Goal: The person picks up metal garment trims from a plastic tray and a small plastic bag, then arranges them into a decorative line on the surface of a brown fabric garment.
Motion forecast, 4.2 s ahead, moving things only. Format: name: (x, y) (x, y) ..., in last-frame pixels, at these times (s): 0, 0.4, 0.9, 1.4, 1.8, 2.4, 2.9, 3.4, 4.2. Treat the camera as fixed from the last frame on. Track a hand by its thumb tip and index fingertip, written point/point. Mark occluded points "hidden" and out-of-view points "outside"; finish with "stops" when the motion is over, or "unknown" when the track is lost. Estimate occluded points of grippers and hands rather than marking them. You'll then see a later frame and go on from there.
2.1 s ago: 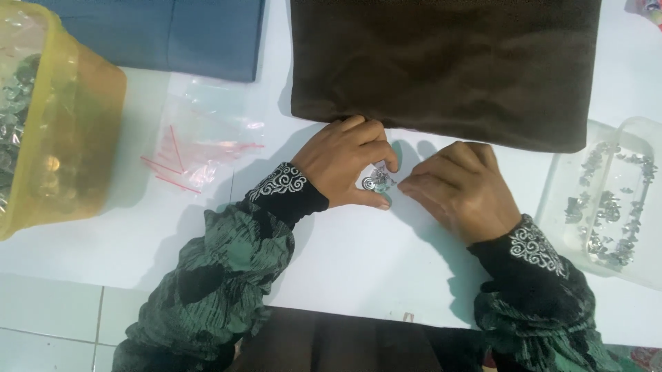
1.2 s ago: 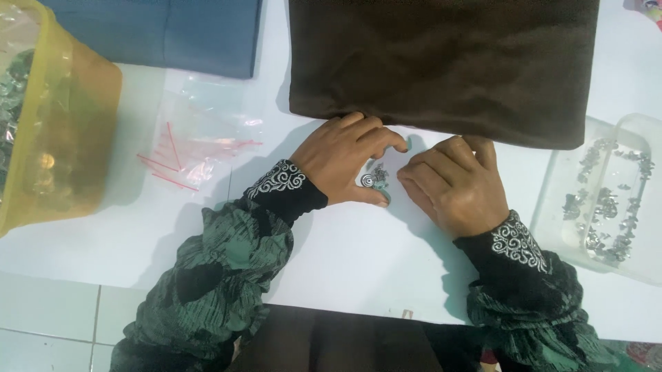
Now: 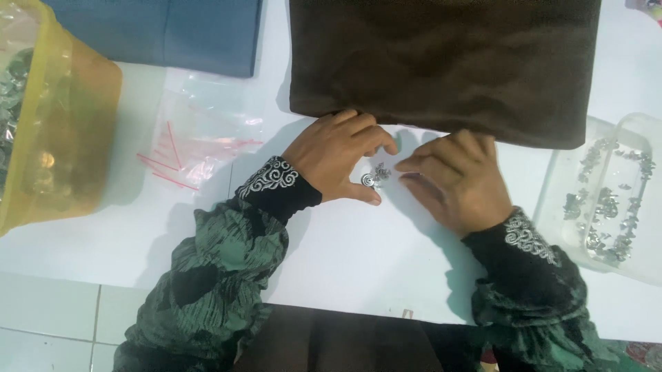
left hand: (375, 202)/(386, 153) (371, 178)/(369, 170) (384, 193)/(385, 157) (388, 196)/(396, 155) (384, 182)/(384, 171) (384, 182)/(386, 174) (384, 185)/(386, 171) (385, 178)/(380, 176) (385, 177)/(382, 174)
right hand: (405, 178)/(408, 169) (400, 175)/(402, 173) (396, 178)/(397, 175) (394, 183)/(398, 177) (398, 182)/(403, 179) (423, 199)/(422, 197) (427, 179)/(429, 177) (405, 175)/(417, 178) (408, 194)/(408, 193)

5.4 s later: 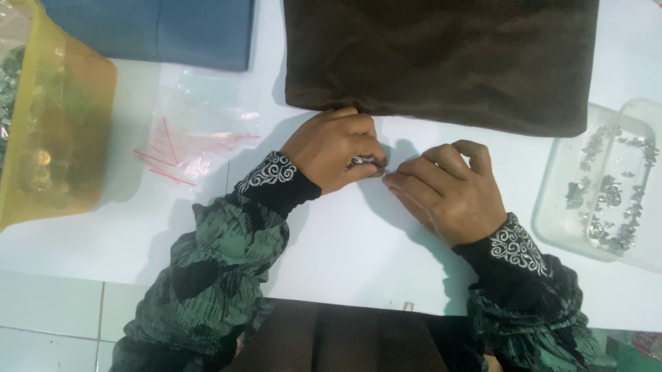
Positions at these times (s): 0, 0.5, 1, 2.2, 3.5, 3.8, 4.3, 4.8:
small plastic bag of metal trims with spiral mark: (364, 160) (365, 160) (365, 160) (364, 161) (353, 156) stops
left hand: (380, 171)/(377, 162) (381, 170)/(376, 165) (382, 169)/(378, 166) (375, 173)/(373, 164) (361, 169)/(359, 160) (358, 167)/(358, 160) stops
right hand: (393, 175)/(392, 175) (392, 173)/(396, 175) (395, 185)/(383, 183) (393, 169)/(396, 169) (390, 163)/(390, 163) (392, 168)/(392, 172) (376, 164)/(379, 159) (379, 169)/(378, 168)

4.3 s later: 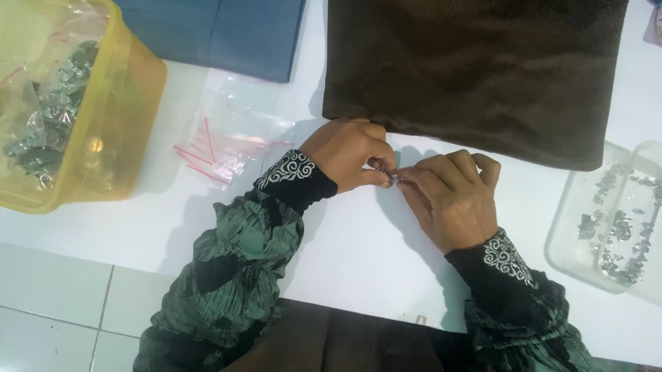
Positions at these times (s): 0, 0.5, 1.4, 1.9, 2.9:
small plastic bag of metal trims with spiral mark: (383, 169) (379, 170) (387, 170) (402, 175) (407, 180)
left hand: (385, 182)/(385, 174) (387, 179)/(383, 176) (390, 178)/(391, 176) (408, 185)/(410, 177) (408, 198)/(410, 176)
right hand: (404, 180)/(407, 175) (406, 184)/(406, 183) (444, 168)/(432, 172) (471, 182)/(441, 168) (456, 198)/(451, 168)

